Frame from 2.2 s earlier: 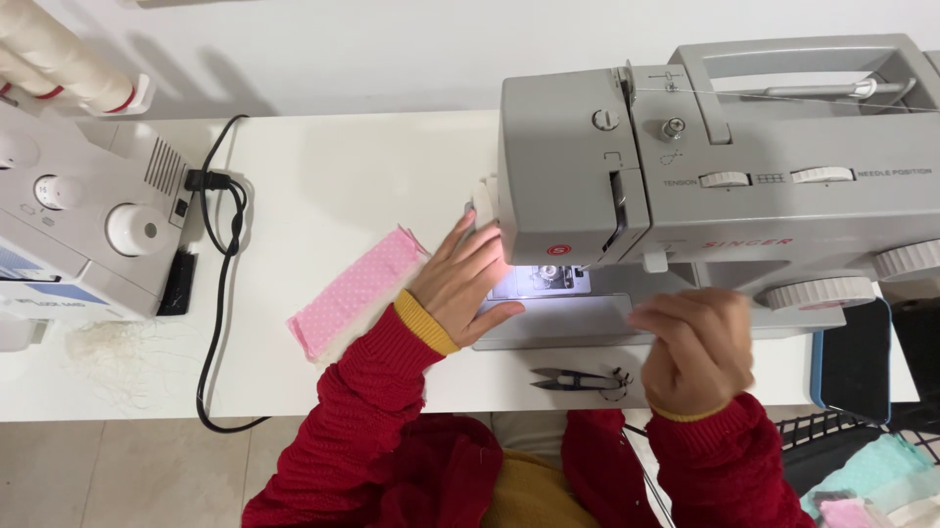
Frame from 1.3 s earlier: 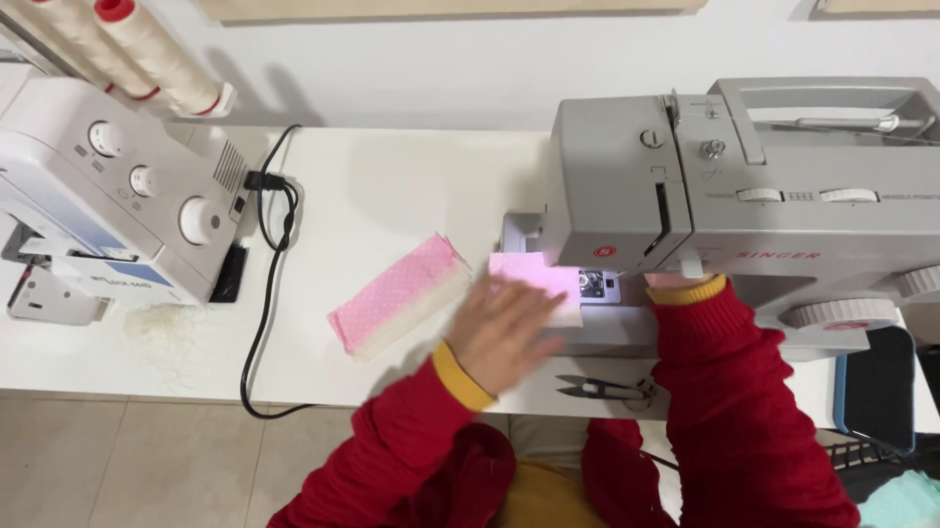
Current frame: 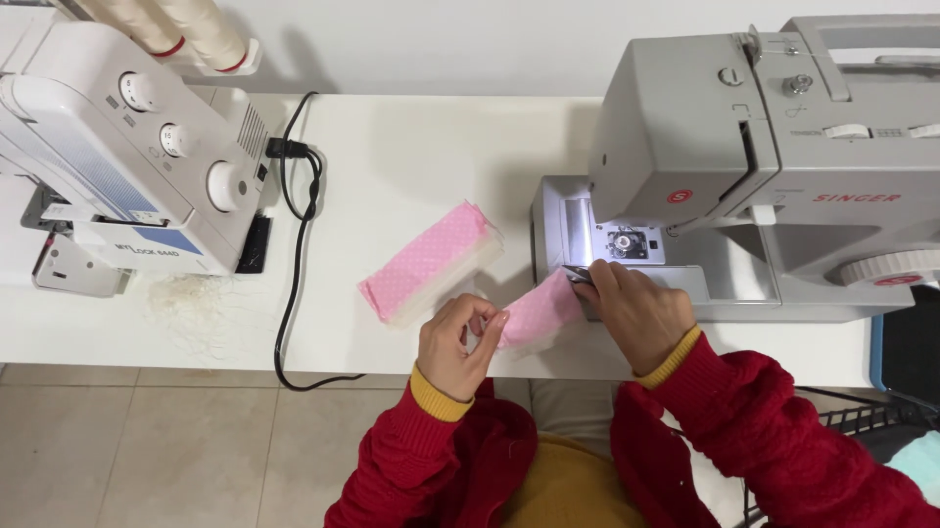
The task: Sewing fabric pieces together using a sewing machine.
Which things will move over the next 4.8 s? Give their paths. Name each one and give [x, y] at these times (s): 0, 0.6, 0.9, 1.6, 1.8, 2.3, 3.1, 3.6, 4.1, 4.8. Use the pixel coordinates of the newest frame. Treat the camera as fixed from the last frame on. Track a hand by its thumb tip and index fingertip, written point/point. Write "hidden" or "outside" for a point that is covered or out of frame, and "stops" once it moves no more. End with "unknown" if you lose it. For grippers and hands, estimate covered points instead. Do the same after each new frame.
pink polka-dot fabric piece with cream edge: [538, 312] [503, 370] [480, 391] [489, 329] [486, 322] [483, 323] [480, 324] [482, 326] [483, 331] [489, 350]
black thread snips: [582, 277] [553, 338] [522, 357] [519, 355] [498, 351] [481, 356] [461, 359] [471, 348] [475, 373] [484, 400]
left hand: [503, 313]/[491, 322] [501, 339]/[487, 335] [488, 372]/[489, 336] [448, 360]/[448, 349] [444, 365]/[439, 358] [451, 378]/[447, 368] [435, 379]/[434, 369] [460, 393]/[456, 387] [472, 406]/[472, 396] [211, 292]/[198, 289]
right hand: [581, 284]/[607, 284] [531, 356]/[527, 309] [503, 385]/[492, 326] [506, 385]/[515, 341] [498, 359]/[513, 342] [477, 369]/[500, 355] [457, 371]/[473, 352] [466, 363]/[484, 334] [484, 381]/[491, 359] [509, 381]/[475, 360]

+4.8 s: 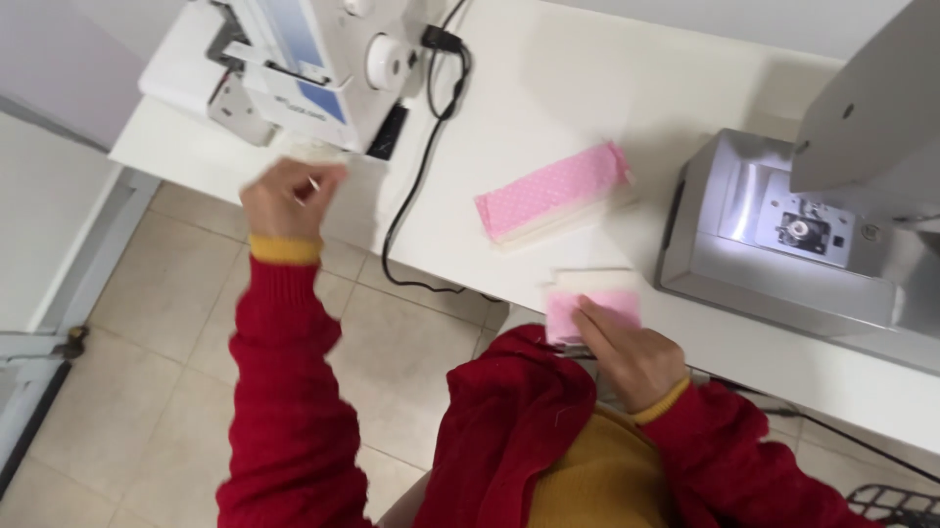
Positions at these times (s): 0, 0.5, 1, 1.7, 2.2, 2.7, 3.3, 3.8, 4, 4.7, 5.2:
pink polka-dot fabric piece with cream edge: [555, 195] [555, 195] [563, 200] [592, 206] [604, 301] [690, 328] [723, 338] [781, 365] [795, 398] [784, 406] [780, 402]
black thread snips: [576, 352] hidden hidden [755, 368] [793, 359] stops
left hand: [341, 173]/[331, 167] [385, 204]/[388, 195] [503, 255]/[518, 242] [587, 192]/[585, 182] [589, 249]/[583, 236] [707, 343]/[714, 315] [728, 371]/[761, 357] [751, 388]/[797, 382] [759, 391]/[791, 382] [752, 382]/[756, 371] [749, 381]/[741, 371]
right hand: [604, 342]/[578, 310] [855, 480]/[849, 450] [919, 511]/[927, 492] [725, 374]/[757, 344] [665, 334]/[674, 321] [706, 334]/[719, 319] [729, 372]/[733, 360] [789, 401]/[796, 389] [776, 394]/[780, 386] [780, 396]/[781, 382] [756, 413]/[791, 364]

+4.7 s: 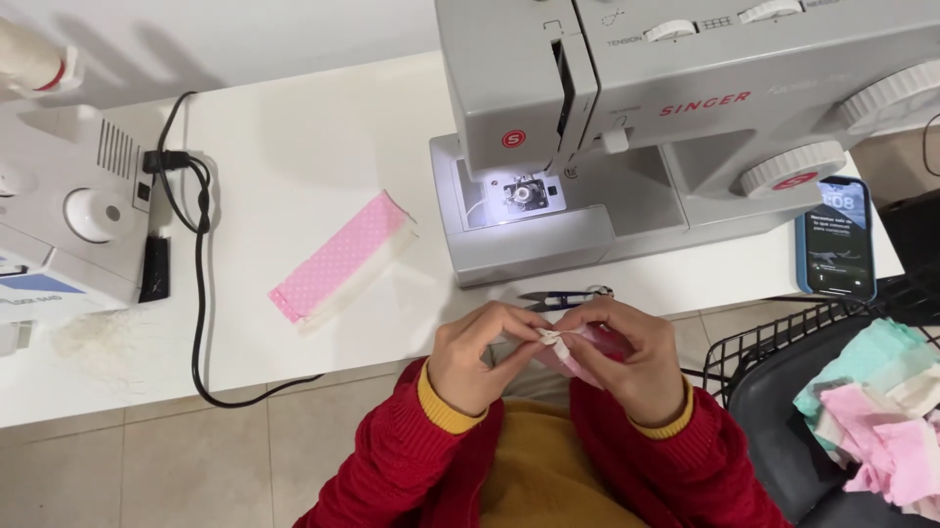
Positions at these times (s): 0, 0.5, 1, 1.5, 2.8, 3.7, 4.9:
pink polka-dot fabric piece with cream edge: [570, 349] [563, 348] [575, 350] [583, 330] [556, 351] [553, 352] [514, 243]
left hand: [538, 342]/[528, 335] [537, 342]/[522, 338] [519, 314]/[509, 304] [453, 206]/[450, 200] [521, 352]/[530, 329] [542, 345]/[547, 327] [445, 185]/[444, 142]
right hand: [573, 339]/[568, 327] [557, 364]/[560, 311] [579, 342]/[587, 330] [594, 330]/[593, 297] [577, 338]/[584, 322] [559, 339]/[577, 328] [542, 229]/[536, 213]

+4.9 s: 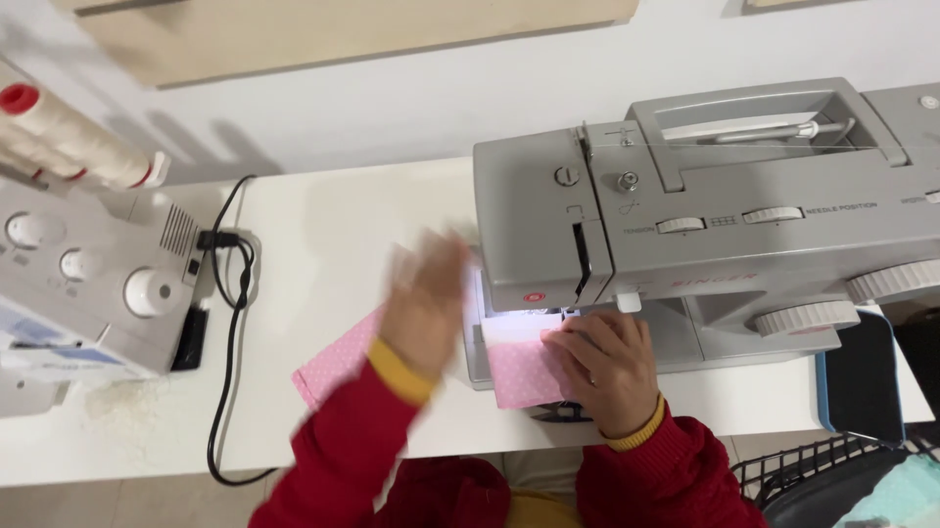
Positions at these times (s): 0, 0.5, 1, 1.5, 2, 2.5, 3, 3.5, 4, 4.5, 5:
pink polka-dot fabric piece with cream edge: [527, 361] [533, 365] [531, 362] [521, 331] [524, 327] [520, 321] [510, 312] [509, 312] [505, 316] stops
left hand: [465, 295]/[468, 255] [511, 379]/[535, 345] [532, 386]/[539, 342] [537, 357]/[521, 323] [538, 353]/[534, 317] [535, 350]/[539, 309] [540, 361]/[553, 326] [531, 350]/[535, 319] [543, 345]/[532, 325] [531, 340]/[535, 327] [524, 346]/[531, 334]
right hand: [556, 349]/[551, 335] [588, 347]/[565, 331] [590, 356]/[564, 336] [592, 318]/[572, 305] [600, 271]/[593, 252] [529, 258]/[520, 241] [567, 312]/[565, 306] [591, 332]/[580, 316] [587, 346]/[561, 325] [581, 353]/[554, 339] [592, 350]/[561, 334]

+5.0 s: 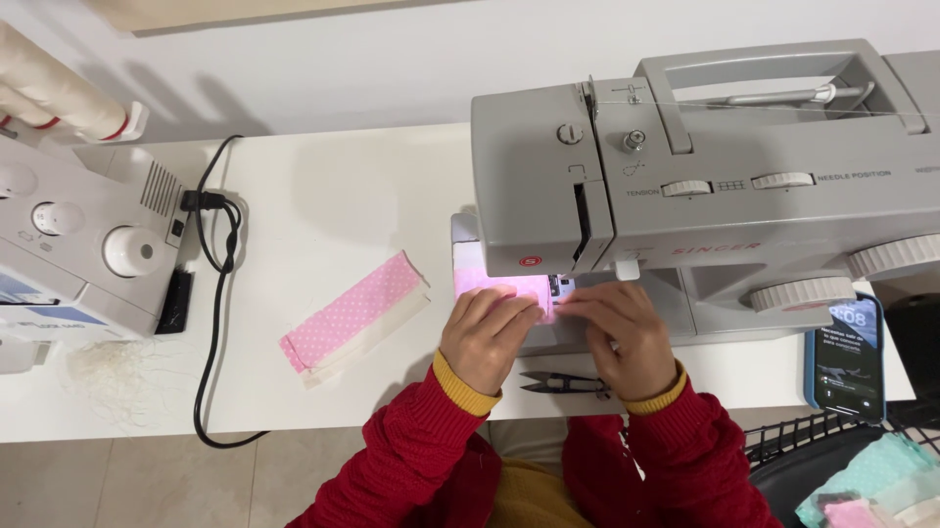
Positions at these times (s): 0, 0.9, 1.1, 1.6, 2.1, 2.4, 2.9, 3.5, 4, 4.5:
left hand: [527, 321]/[534, 309] [542, 336]/[545, 320] [536, 323]/[534, 301] [535, 337]/[542, 295] [537, 345]/[545, 294] [537, 341]/[545, 291] [537, 340]/[546, 292] [536, 349]/[546, 300] [533, 365]/[533, 313] [530, 360]/[527, 301]
right hand: [596, 326]/[565, 309] [587, 323]/[555, 296] [580, 323]/[548, 301] [606, 328]/[576, 312] [665, 302]/[641, 276] [661, 303]/[636, 282] [648, 279]/[627, 282] [632, 316]/[605, 300] [575, 325]/[556, 309] [578, 323]/[553, 300]

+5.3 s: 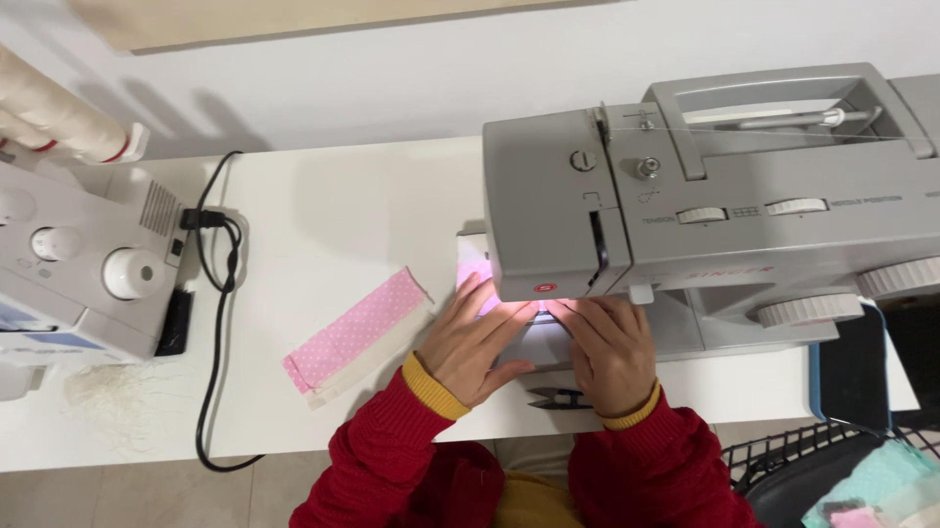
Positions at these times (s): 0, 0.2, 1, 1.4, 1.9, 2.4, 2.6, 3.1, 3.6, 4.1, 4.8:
pink polka-dot fabric piece with cream edge: [488, 279] [485, 275] [472, 255] [473, 258] [473, 261] [478, 259] [480, 258] [509, 326] [508, 322] [502, 335] [477, 357]
black thread snips: [562, 399] [562, 399] [562, 399] [562, 399] [562, 399] [562, 399] [562, 399] [562, 399] [562, 411] [609, 403] [520, 316]
left hand: [534, 368]/[534, 304] [534, 363]/[534, 301] [531, 339]/[508, 311] [528, 343]/[522, 297] [527, 348]/[517, 297] [530, 335]/[507, 276] [533, 335]/[511, 271] [538, 394]/[523, 340] [489, 285]/[465, 282] [471, 300]/[452, 286] [448, 339]/[427, 331]
right hand: [584, 334]/[556, 300] [586, 334]/[560, 301] [656, 330]/[626, 302] [656, 331]/[624, 297] [672, 342]/[646, 309] [642, 295]/[638, 279] [631, 254]/[615, 234] [641, 230]/[619, 194] [570, 427]/[566, 403] [594, 402]/[596, 390] [517, 326]/[548, 313]

